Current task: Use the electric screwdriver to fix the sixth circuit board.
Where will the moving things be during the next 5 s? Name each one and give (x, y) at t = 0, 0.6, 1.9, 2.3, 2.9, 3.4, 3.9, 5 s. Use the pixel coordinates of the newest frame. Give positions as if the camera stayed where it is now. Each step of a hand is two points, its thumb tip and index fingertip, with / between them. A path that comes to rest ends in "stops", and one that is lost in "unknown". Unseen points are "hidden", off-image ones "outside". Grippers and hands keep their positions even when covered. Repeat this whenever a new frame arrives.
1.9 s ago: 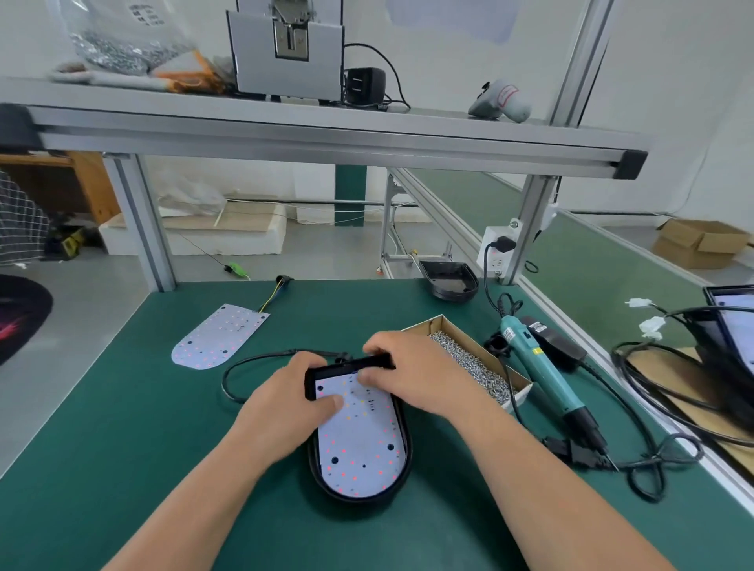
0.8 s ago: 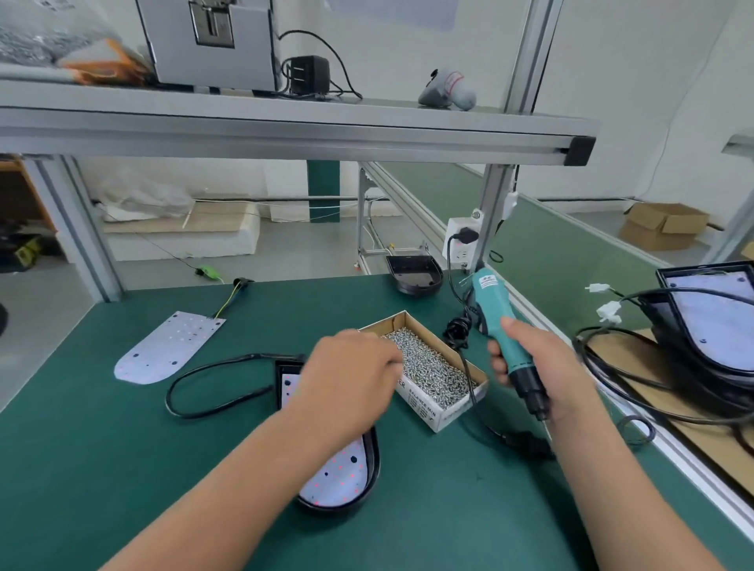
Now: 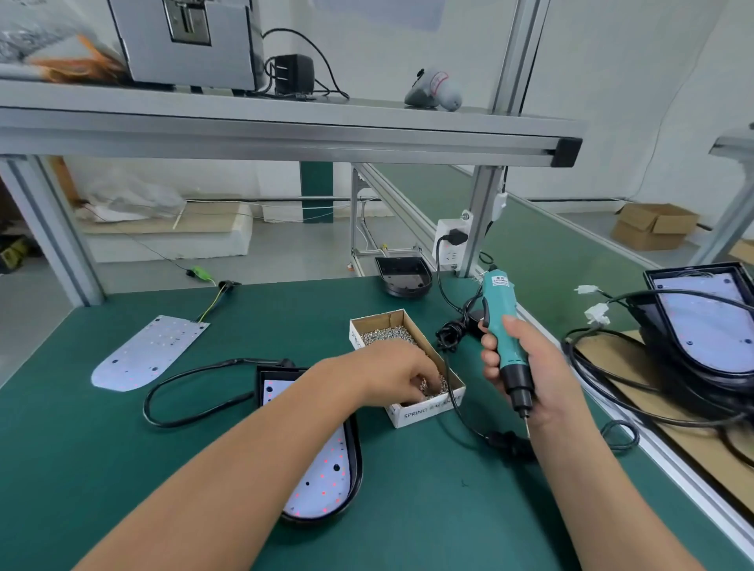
teal electric screwdriver: (507, 337) (503, 337) (428, 301) (423, 322) (427, 328) (420, 328) (419, 328) (411, 336)
cardboard box of screws: (404, 366) (406, 366) (370, 371) stops
left hand: (416, 394)/(433, 389) (423, 376)/(427, 376) (312, 386)/(314, 386) (304, 400)/(312, 387) (313, 407)/(323, 391) (319, 416)/(329, 398) (320, 422)/(334, 402) (313, 419)/(317, 416)
right hand: (498, 317)/(482, 324) (493, 320)/(479, 323) (419, 267)/(418, 269) (418, 291)/(420, 292) (425, 287)/(425, 289) (412, 296)/(413, 296) (410, 297)/(411, 296) (399, 304)/(402, 310)

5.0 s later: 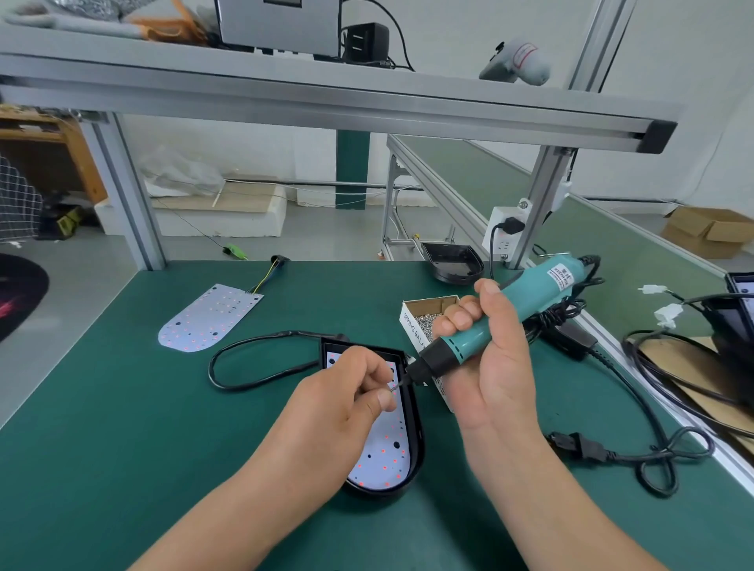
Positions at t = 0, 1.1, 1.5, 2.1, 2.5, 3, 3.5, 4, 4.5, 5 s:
black case with white LED board and cable: (383, 424) (362, 421) (357, 424) (350, 429) (346, 435) (336, 440) (357, 442) stops
teal electric screwdriver: (501, 314) (462, 326) (447, 330) (438, 328) (424, 329) (484, 312) (501, 318) (517, 311) stops
left hand: (381, 392)/(390, 388) (343, 402)/(305, 403) (341, 402)/(306, 398) (341, 403)/(304, 397) (343, 402)/(302, 397) (348, 378)/(300, 394) (298, 340)/(309, 337) (361, 368)/(370, 359) (377, 391)/(394, 385) (380, 399)/(395, 387)
right hand: (476, 284)/(476, 291) (427, 311)/(434, 312) (409, 321)/(413, 318) (389, 334)/(397, 330) (372, 358)/(386, 355) (443, 298)/(444, 295) (476, 291)/(478, 292) (500, 278)/(501, 283) (507, 272)/(504, 277) (494, 275)/(490, 280)

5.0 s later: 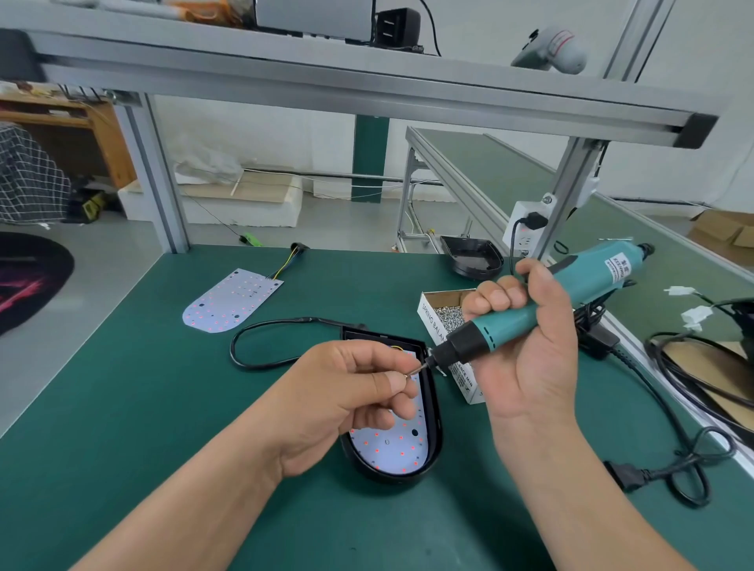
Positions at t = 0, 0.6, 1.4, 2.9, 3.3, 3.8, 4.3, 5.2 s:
black case with white LED board and cable: (397, 426) (397, 426) (397, 426) (389, 412) (389, 412) (396, 416) (399, 423) (399, 423)
teal electric screwdriver: (542, 304) (539, 303) (525, 311) (514, 299) (497, 289) (532, 289) (522, 305) (531, 294)
left hand: (401, 386)/(418, 374) (403, 389)/(415, 377) (394, 370)/(406, 367) (361, 384)/(338, 375) (360, 383)/(338, 377) (350, 338)/(336, 369) (343, 311)/(348, 326) (391, 370)/(407, 364)
right hand: (522, 266)/(518, 271) (520, 267)/(517, 274) (506, 274)/(505, 281) (471, 283)/(483, 284) (450, 288)/(462, 288) (491, 273)/(492, 268) (500, 277)/(496, 277) (518, 256)/(515, 261)

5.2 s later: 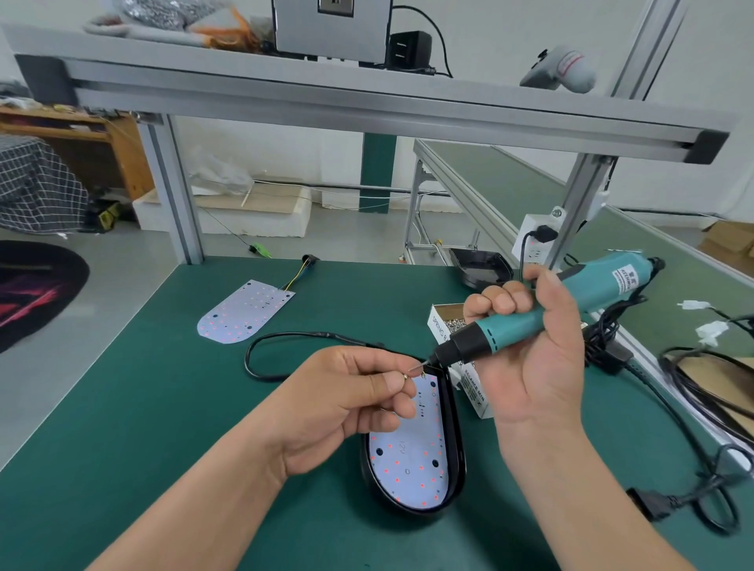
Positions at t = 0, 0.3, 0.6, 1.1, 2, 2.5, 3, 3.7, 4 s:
teal electric screwdriver: (544, 308) (542, 311) (540, 311) (534, 318) (499, 311) (481, 309) (475, 302) (480, 305) (532, 287)
left hand: (404, 383)/(419, 377) (403, 385)/(418, 377) (402, 386)/(417, 375) (399, 381)/(418, 372) (382, 398)/(347, 390) (372, 406)/(352, 398) (373, 406)/(354, 401) (378, 404)/(363, 403) (384, 385)/(350, 403)
right hand: (531, 271)/(528, 276) (526, 275)/(522, 282) (520, 276)/(518, 281) (518, 280)/(514, 290) (477, 281)/(483, 289) (453, 286)/(459, 294) (437, 287)/(446, 292) (442, 301)/(437, 287) (488, 278)/(485, 268)

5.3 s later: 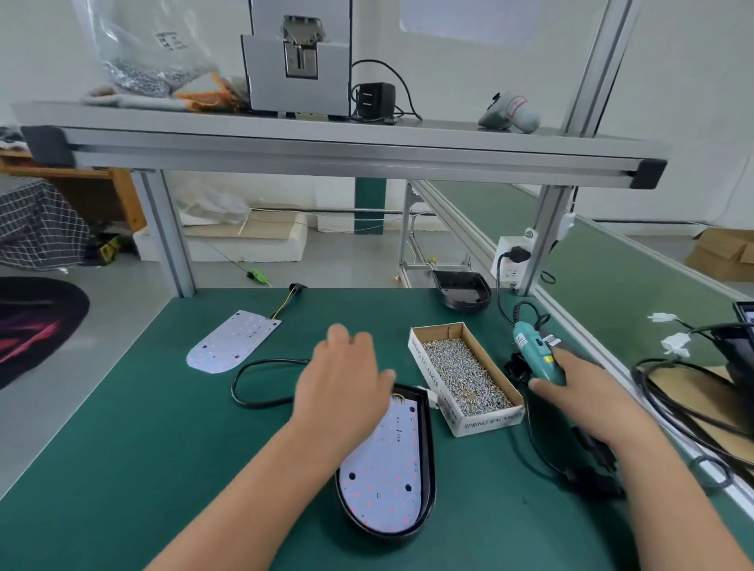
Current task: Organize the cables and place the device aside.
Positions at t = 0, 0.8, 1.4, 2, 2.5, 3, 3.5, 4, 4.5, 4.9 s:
black case with white LED board and cable: (386, 459) (417, 441) (353, 436) (358, 464) (364, 469) (367, 465) (376, 446) (373, 440) (381, 420) (374, 420)
left hand: (386, 362)/(368, 349) (360, 417)/(373, 396) (332, 375)/(334, 375) (339, 381)/(349, 355) (343, 401)/(351, 396) (331, 412)/(339, 407) (354, 428)/(338, 364) (350, 408)/(341, 380) (343, 384)/(345, 357) (331, 361)/(354, 354)
right hand: (531, 381)/(547, 380) (423, 377)/(406, 343) (362, 385)/(366, 359) (364, 387)/(363, 378) (375, 385)/(373, 391) (380, 377)/(378, 383) (385, 366)/(384, 373) (359, 383)/(349, 357) (378, 363)/(374, 351) (370, 360)/(366, 351)

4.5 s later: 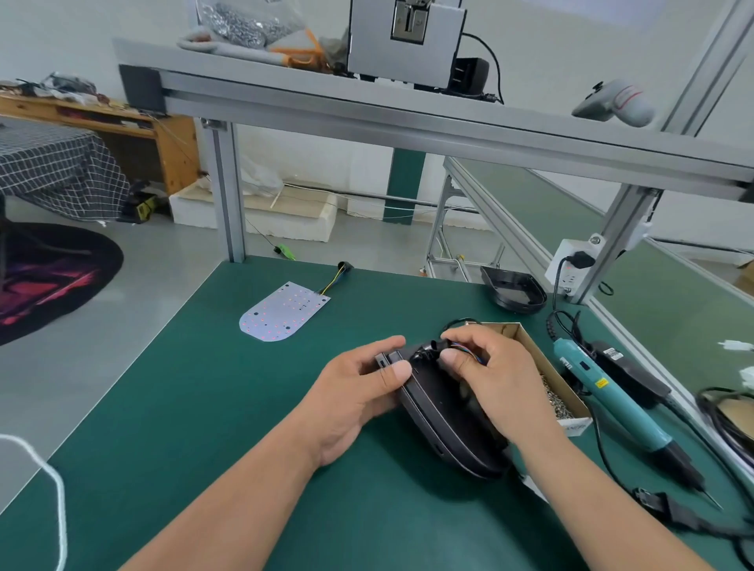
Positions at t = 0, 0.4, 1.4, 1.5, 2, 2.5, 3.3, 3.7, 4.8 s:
black case with white LED board and cable: (444, 412) (439, 411) (427, 433) (427, 433) (429, 433) (411, 399) (413, 389) (418, 384) (392, 414)
left hand: (412, 370)/(408, 343) (405, 344)/(422, 341) (397, 335)/(429, 359) (399, 339)/(433, 356) (402, 352)/(412, 344) (372, 314)/(397, 336) (367, 328)/(405, 341) (362, 324)/(402, 346) (344, 315)/(320, 363)
right hand: (441, 353)/(443, 340) (435, 349)/(433, 339) (426, 361)/(415, 353) (424, 360)/(416, 356) (417, 357)/(407, 350) (399, 398)/(422, 343) (410, 411)/(409, 358) (415, 404)/(406, 378) (461, 421)/(477, 423)

